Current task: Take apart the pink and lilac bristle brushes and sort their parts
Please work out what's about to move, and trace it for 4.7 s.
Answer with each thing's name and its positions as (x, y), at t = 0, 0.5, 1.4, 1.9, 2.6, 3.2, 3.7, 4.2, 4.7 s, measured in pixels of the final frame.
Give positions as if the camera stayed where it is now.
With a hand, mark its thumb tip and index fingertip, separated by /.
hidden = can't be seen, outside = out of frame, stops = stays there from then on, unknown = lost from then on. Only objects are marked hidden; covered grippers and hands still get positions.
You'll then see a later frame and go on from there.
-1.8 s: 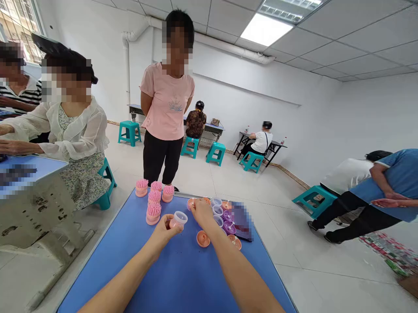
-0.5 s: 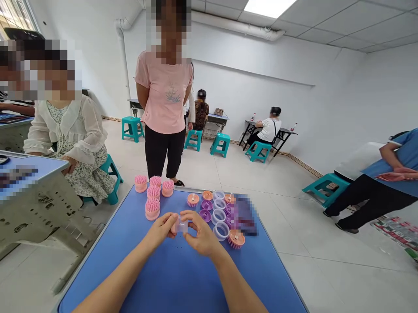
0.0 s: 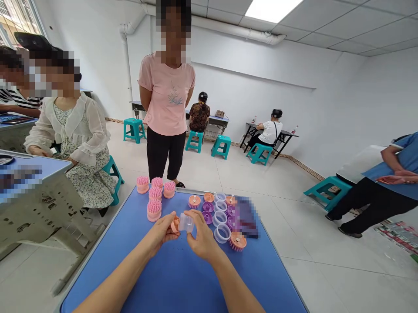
clear plastic brush body: (186, 223) (182, 211) (180, 198) stops
peach brush cap: (175, 225) (169, 218) (171, 216) (172, 215) (179, 209) (169, 204) stops
pink bristle brush head: (169, 186) (169, 186) (169, 186) (169, 186) (169, 186) (169, 186) (169, 186) (166, 185) (177, 179)
left hand: (177, 211)/(181, 220) (168, 204)/(173, 211) (177, 215)/(173, 209) (177, 217)/(173, 209) (173, 220)/(173, 212) (157, 205)/(156, 201) (155, 203)/(154, 200) (152, 202)/(151, 199) (162, 206)/(159, 201)
right hand: (192, 235)/(183, 214) (184, 219)/(182, 216) (180, 203)/(180, 206) (183, 218)/(175, 218) (184, 215)/(180, 217) (174, 209)/(171, 211) (170, 203)/(171, 203) (166, 192)/(165, 182) (171, 184)/(177, 167)

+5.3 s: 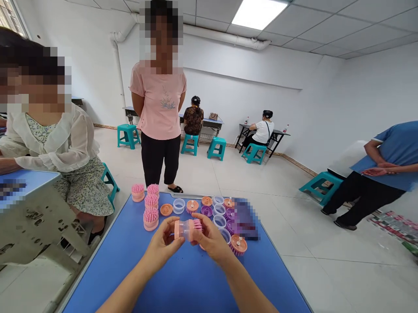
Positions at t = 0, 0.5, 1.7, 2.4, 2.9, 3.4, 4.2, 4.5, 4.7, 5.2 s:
pink bristle brush head: (195, 230) (198, 235) (196, 234) (197, 236) (198, 220) (188, 220) (188, 218) (186, 221) stops
clear plastic brush body: (184, 230) (188, 234) (185, 233) (181, 233) (172, 222) (170, 221) (177, 223) (185, 229) (187, 231) (184, 235)
peach brush cap: (177, 230) (181, 233) (177, 233) (172, 234) (165, 227) (163, 226) (170, 223) (178, 231) (180, 232) (176, 236)
left hand: (184, 235)/(181, 220) (185, 240)/(184, 223) (182, 227)/(180, 234) (177, 224)/(175, 234) (166, 214)/(172, 221) (165, 214)/(170, 220) (176, 223)/(175, 218) (183, 239)/(183, 221) (184, 242)/(186, 220) (176, 223)/(181, 237)
right hand: (194, 229)/(191, 215) (194, 230)/(188, 226) (186, 251)/(187, 220) (192, 244)/(187, 225) (198, 223)/(200, 219) (190, 223)/(190, 225) (192, 219)/(193, 223) (188, 227)/(184, 221) (187, 229)/(184, 222) (187, 244)/(181, 228)

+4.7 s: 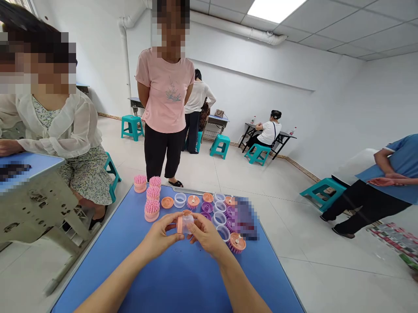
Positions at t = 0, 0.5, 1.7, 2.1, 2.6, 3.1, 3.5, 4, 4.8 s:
clear plastic brush body: (187, 224) (185, 228) (187, 227) (202, 214) (175, 208) (176, 213) (179, 213) stops
peach brush cap: (180, 225) (176, 229) (170, 227) (170, 219) (152, 204) (161, 208) (167, 217) stops
left hand: (184, 235)/(187, 214) (177, 216)/(181, 230) (174, 210)/(173, 225) (177, 217)/(172, 214) (161, 207)/(152, 194) (167, 213)/(163, 198) (170, 224)/(170, 207) (170, 223)/(170, 209) (166, 219)/(173, 211)
right hand: (188, 222)/(184, 216) (187, 237)/(182, 221) (195, 240)/(180, 218) (200, 221)/(202, 204) (173, 216)/(174, 199) (170, 223)/(171, 206) (179, 221)/(177, 207) (182, 222)/(179, 205) (185, 222)/(180, 203)

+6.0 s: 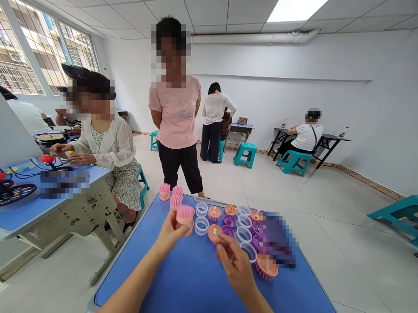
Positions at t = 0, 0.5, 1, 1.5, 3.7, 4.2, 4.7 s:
pink bristle brush head: (185, 214) (219, 249) (217, 252) (217, 255) (209, 260) (206, 261) (216, 251)
clear plastic brush body: (185, 223) (209, 250) (207, 253) (207, 255) (204, 254) (203, 255) (196, 240)
peach brush cap: (185, 230) (201, 252) (199, 253) (199, 256) (196, 247) (195, 245) (189, 236)
left hand: (191, 223)/(186, 210) (210, 262)/(213, 238) (209, 262)/(208, 245) (209, 265)/(210, 248) (203, 250)/(202, 243) (198, 238)/(199, 245) unknown
right hand: (219, 246)/(215, 236) (216, 245)/(212, 234) (216, 247)/(207, 243) (216, 245)/(208, 244) unknown

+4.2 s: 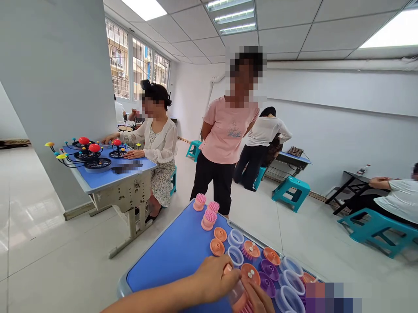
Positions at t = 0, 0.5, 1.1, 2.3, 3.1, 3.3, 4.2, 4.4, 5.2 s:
pink bristle brush head: (244, 302) (261, 297) (248, 290) hidden (262, 293) stops
clear plastic brush body: (235, 290) (229, 268) (224, 247) (246, 292) (251, 303) (253, 306) (252, 292) (249, 297) (238, 304)
peach brush cap: (227, 273) (222, 259) (217, 245) (233, 285) (236, 291) (237, 293) (236, 273) (231, 271) (224, 251)

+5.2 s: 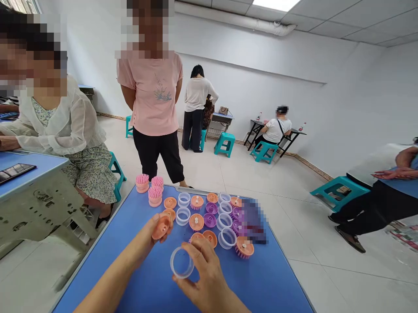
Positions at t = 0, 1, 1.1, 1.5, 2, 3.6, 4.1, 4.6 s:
clear plastic brush body: (182, 263) (176, 236) (176, 236) (180, 237) stops
peach brush cap: (161, 228) (159, 217) (161, 219) (159, 224) (159, 222) (161, 233) stops
left hand: (163, 213)/(170, 230) (167, 221)/(165, 207) (168, 223)/(167, 210) (164, 231)/(166, 215) (163, 227)/(165, 211) (159, 239)/(164, 230) (154, 218)/(151, 213) unknown
right hand: (181, 270)/(181, 245) (178, 243)/(175, 226) (179, 243)/(175, 227) (181, 243)/(176, 227) (182, 241)/(176, 228) (197, 230)/(192, 225) (199, 229)/(193, 225) (201, 227)/(196, 224)

